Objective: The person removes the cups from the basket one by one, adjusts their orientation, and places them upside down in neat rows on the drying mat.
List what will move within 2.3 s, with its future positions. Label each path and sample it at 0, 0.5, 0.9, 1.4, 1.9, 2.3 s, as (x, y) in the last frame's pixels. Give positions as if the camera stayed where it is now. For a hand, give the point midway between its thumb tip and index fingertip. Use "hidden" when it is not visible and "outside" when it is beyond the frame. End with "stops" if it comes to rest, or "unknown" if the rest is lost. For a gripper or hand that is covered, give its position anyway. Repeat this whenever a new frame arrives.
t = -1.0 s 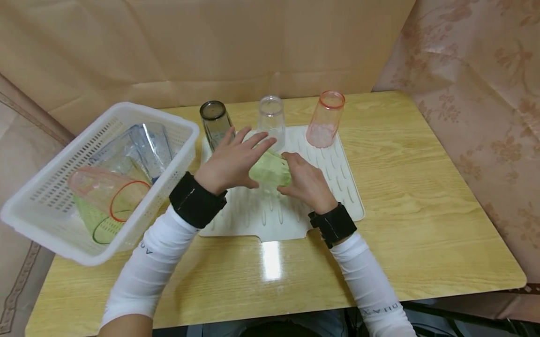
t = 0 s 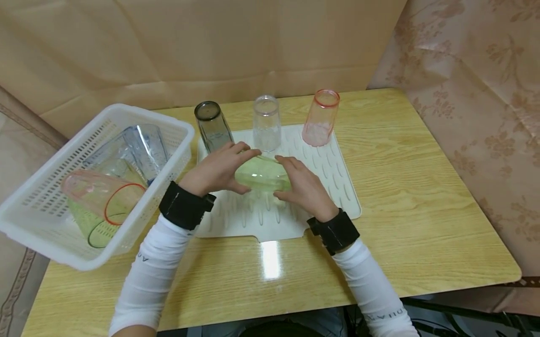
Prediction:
green translucent cup: (263, 174) (264, 175) (263, 178) (265, 180) (271, 174) (288, 167)
right hand: (275, 176) (279, 174) (283, 170) (281, 175) (280, 170) (298, 163)

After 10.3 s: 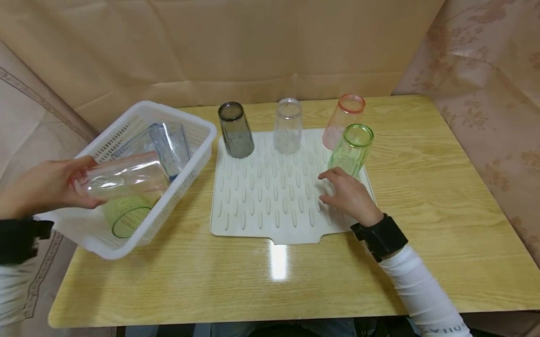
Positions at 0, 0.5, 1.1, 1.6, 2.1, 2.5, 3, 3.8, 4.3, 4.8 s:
pink translucent cup: (122, 177) (129, 170) (150, 167) (183, 167) (205, 171) (220, 173) (238, 176) (250, 186) (254, 186) (260, 187)
left hand: (102, 189) (112, 182) (129, 177) (163, 172) (182, 173) (197, 173) (217, 175) (236, 184) (245, 185) (250, 185)
right hand: (321, 189) (321, 189) (317, 187) (307, 185) (298, 183) (298, 180) (289, 180) (267, 188) (259, 187) (258, 188)

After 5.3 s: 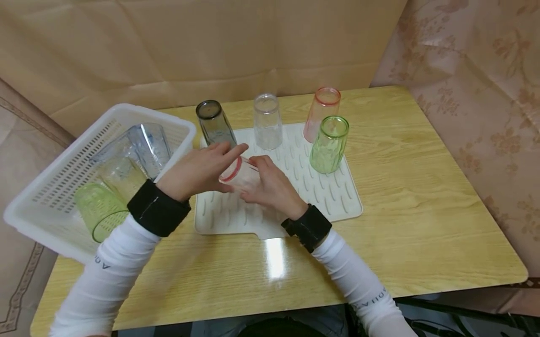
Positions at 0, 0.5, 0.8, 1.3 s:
pink translucent cup: (245, 177) (260, 166) (267, 160) (273, 152)
left hand: (239, 173) (224, 163) (224, 171) (228, 184)
right hand: (247, 178) (260, 167) (266, 159) (272, 149)

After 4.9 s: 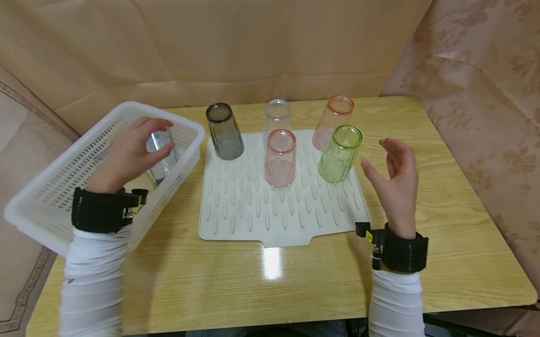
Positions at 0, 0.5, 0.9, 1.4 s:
left hand: (173, 137) (154, 127) (153, 128) (158, 128)
right hand: (376, 151) (368, 163) (362, 167) (354, 175)

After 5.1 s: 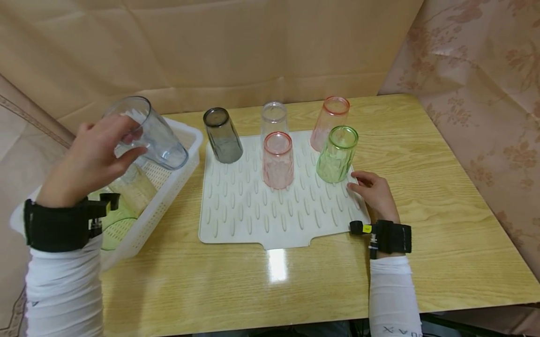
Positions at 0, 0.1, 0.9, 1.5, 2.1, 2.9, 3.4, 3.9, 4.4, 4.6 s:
pale blue translucent cup: (148, 134) (151, 135) (193, 159) (212, 171) (233, 182) (263, 185) (281, 187) (281, 187) (281, 188) (278, 191)
left hand: (144, 147) (146, 149) (185, 172) (207, 184) (228, 196) (259, 199) (276, 203) (275, 203) (271, 199) (279, 196)
right hand: (351, 180) (351, 180) (351, 180) (345, 180) (336, 187) (292, 198) (283, 199) (284, 200) stops

